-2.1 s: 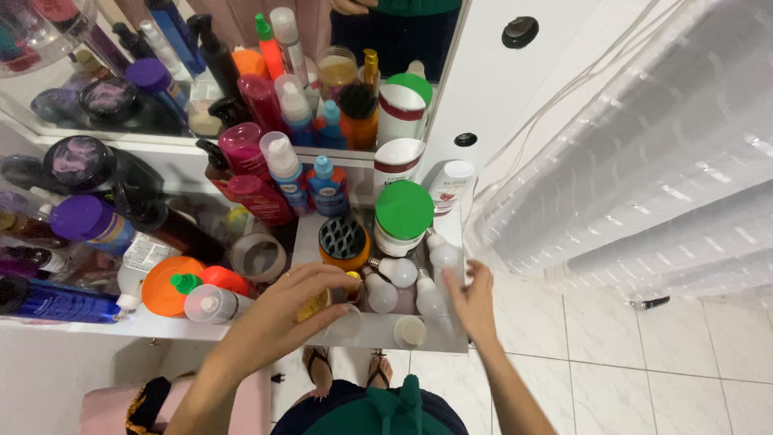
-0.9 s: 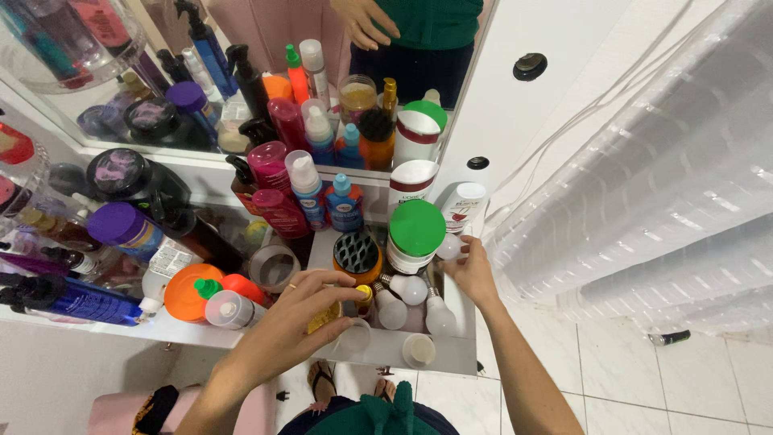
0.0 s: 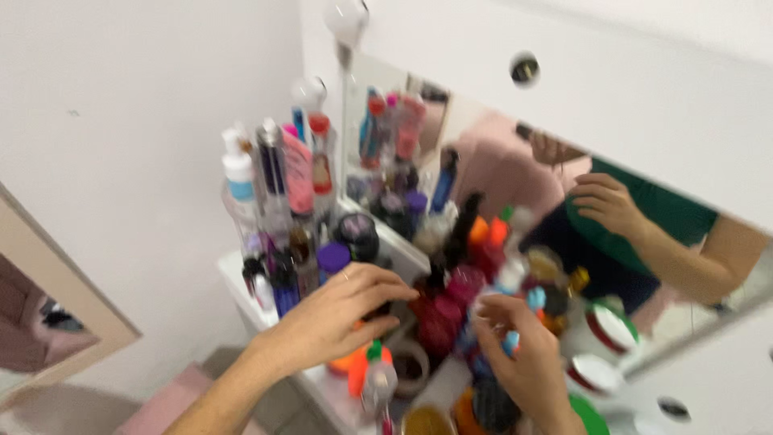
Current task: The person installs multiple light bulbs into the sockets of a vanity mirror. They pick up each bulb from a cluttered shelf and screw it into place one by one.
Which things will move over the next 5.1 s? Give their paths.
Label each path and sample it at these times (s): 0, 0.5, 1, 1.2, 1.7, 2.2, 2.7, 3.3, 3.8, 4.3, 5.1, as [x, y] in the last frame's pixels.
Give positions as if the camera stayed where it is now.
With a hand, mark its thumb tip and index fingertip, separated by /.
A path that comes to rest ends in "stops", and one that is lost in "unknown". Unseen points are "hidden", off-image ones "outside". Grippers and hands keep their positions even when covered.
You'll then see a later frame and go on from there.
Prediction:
white light bulb: [345, 18] [322, 9] [348, 15] [344, 15] [335, 14] [336, 14] [340, 23] [323, 19] [387, 153] [542, 374] [414, 344]
left hand: [396, 326]/[412, 292] [326, 56]/[341, 2] [345, 35]/[346, 15] [353, 44]/[339, 21] [343, 43]/[348, 4] [342, 42]/outside [346, 29]/[343, 28] [334, 50]/[323, 5] [397, 197]/[388, 141] [461, 309]/[480, 274] [377, 271]/[385, 248]
right hand: [478, 328]/[487, 305] [324, 153]/[329, 145] [350, 66]/[357, 64] [348, 60]/[355, 58] [362, 52]/[370, 36] [359, 24]/[345, 39] [362, 23]/[346, 40] [343, 26]/[335, 39] [407, 161]/[403, 152] [533, 377]/[550, 357] [406, 350]/[415, 331]

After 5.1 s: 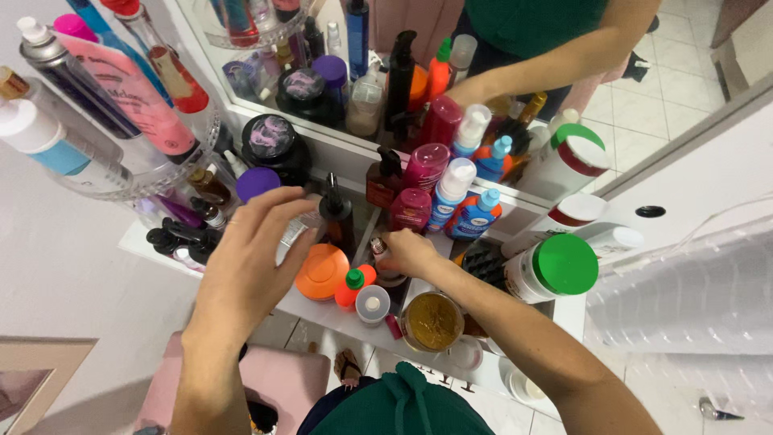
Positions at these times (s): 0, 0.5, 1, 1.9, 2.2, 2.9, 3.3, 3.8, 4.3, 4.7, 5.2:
left hand: [312, 237]/[310, 202] [318, 244]/[319, 212] [169, 176]/[156, 126] [105, 6]/outside outside outside outside outside outside outside outside
right hand: [381, 268]/[383, 242] [381, 272]/[393, 256] [372, 253]/[387, 240] outside outside outside outside outside outside outside outside

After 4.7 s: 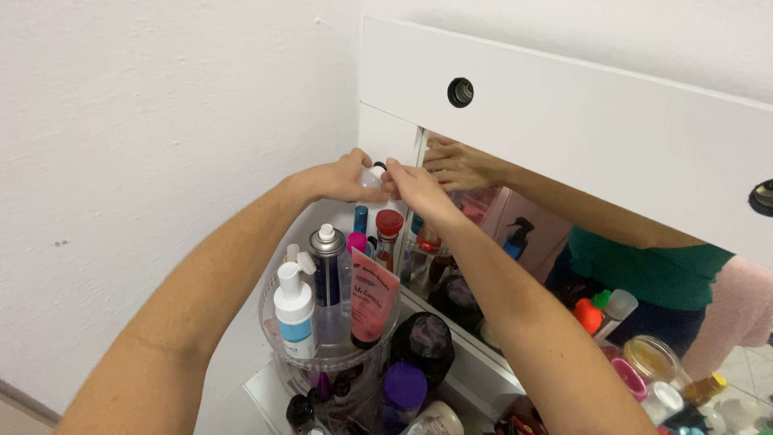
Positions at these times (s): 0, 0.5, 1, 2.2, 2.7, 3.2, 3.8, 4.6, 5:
white light bulb: [372, 179] [371, 176] [359, 153] outside outside outside outside stops
left hand: [383, 198]/[361, 164] [376, 189]/[360, 161] [356, 169]/[343, 133] outside outside outside outside outside outside
right hand: [392, 162]/[386, 181] [393, 158]/[387, 178] [413, 183]/[409, 198] outside outside outside outside outside outside

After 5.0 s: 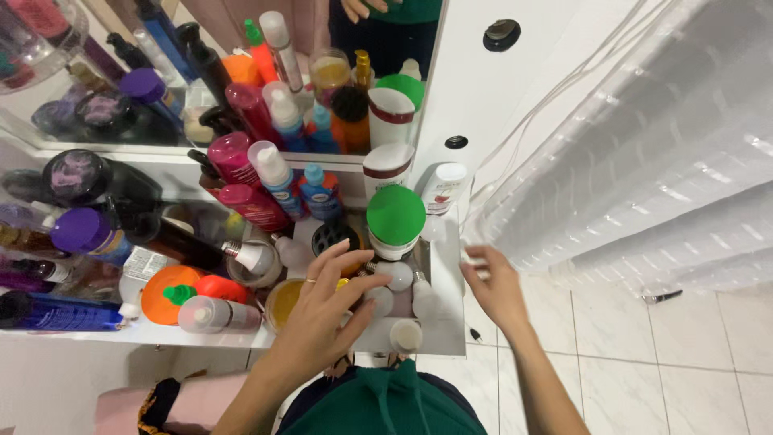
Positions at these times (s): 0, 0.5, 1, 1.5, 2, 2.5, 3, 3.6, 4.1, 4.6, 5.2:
white light bulb: [432, 227] [444, 234] [509, 220] [489, 175] [491, 173] [486, 172] [483, 170] stops
left hand: [373, 307]/[384, 280] [364, 311]/[375, 287] [406, 293]/[425, 273] [455, 200]/[464, 178] [470, 154]/[485, 163] [470, 150]/[493, 155] [465, 146]/[490, 150] [464, 145]/[485, 149] [464, 149]/[471, 149] [459, 150]/[473, 154] [455, 147]/[458, 149]
right hand: [462, 264]/[468, 249] [433, 246]/[453, 220] [493, 236]/[528, 206] [472, 188]/[512, 168] [473, 179]/[509, 175] [466, 187]/[515, 157] [488, 169]/[489, 171] [483, 171]/[487, 175] [466, 181]/[502, 170] [469, 181]/[505, 165] [464, 179]/[502, 160]

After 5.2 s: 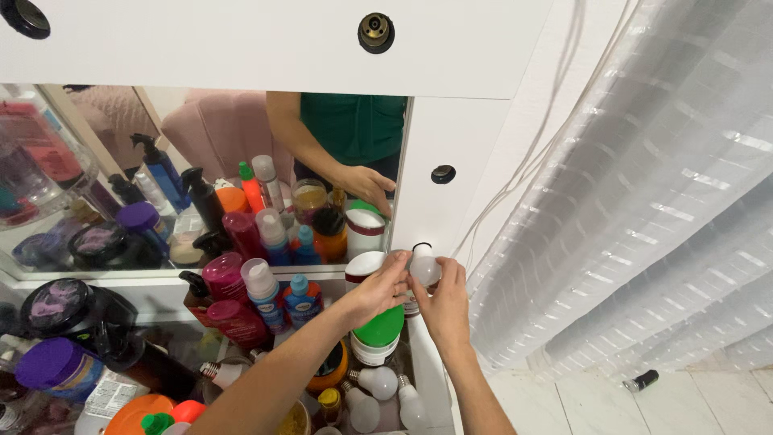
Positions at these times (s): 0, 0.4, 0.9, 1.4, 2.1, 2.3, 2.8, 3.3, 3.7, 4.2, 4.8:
white light bulb: [411, 405] [411, 405] [411, 405] [411, 405] [411, 405] [411, 405] [411, 405] [411, 405] [411, 405] [402, 397] [461, 342]
left hand: [401, 253]/[407, 255] [401, 253]/[406, 255] [400, 254]/[400, 255] [399, 253]/[405, 253] [397, 252]/[403, 253] [398, 253]/[402, 252] [397, 255]/[402, 252] [400, 257]/[403, 251] [402, 298]/[398, 263] [370, 332]/[384, 319] [381, 327]/[399, 315]
right hand: [413, 278]/[439, 260] [428, 267]/[432, 272] [420, 271]/[435, 273] [415, 274]/[436, 271] [404, 279]/[437, 249] [406, 277]/[431, 251] [405, 276]/[432, 255] [403, 275]/[432, 256] [427, 322]/[442, 303] [394, 413]/[415, 383] [451, 353]/[473, 330]

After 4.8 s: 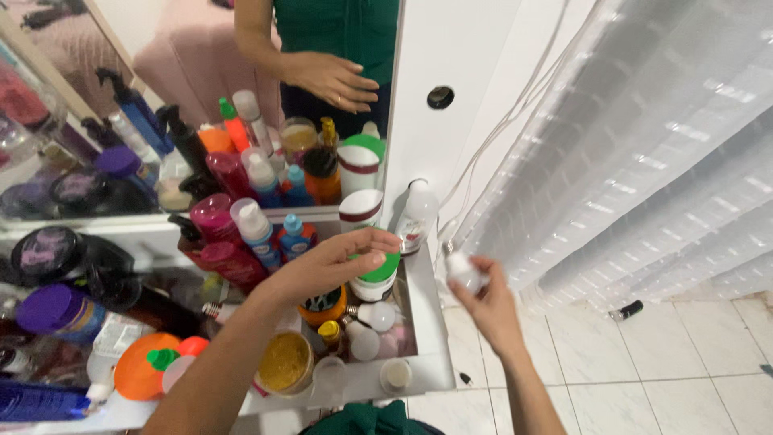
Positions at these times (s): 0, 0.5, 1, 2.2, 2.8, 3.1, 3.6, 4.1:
white light bulb: [463, 271] [450, 119] [431, 110] [432, 109] [444, 104] [453, 109] [484, 109] [477, 105]
left hand: [380, 259]/[398, 248] [388, 245]/[405, 232] [403, 167]/[412, 89] [431, 152]/[443, 85] [439, 149]/[446, 69] [434, 142]/[441, 76] [442, 148]/[455, 57] [443, 141]/[448, 49]
right hand: [451, 284]/[473, 262] [435, 150]/[475, 113] [419, 136]/[466, 105] [418, 139]/[459, 96] [434, 122]/[462, 132] [427, 139]/[460, 97] [436, 125]/[477, 91] [428, 124]/[466, 91]

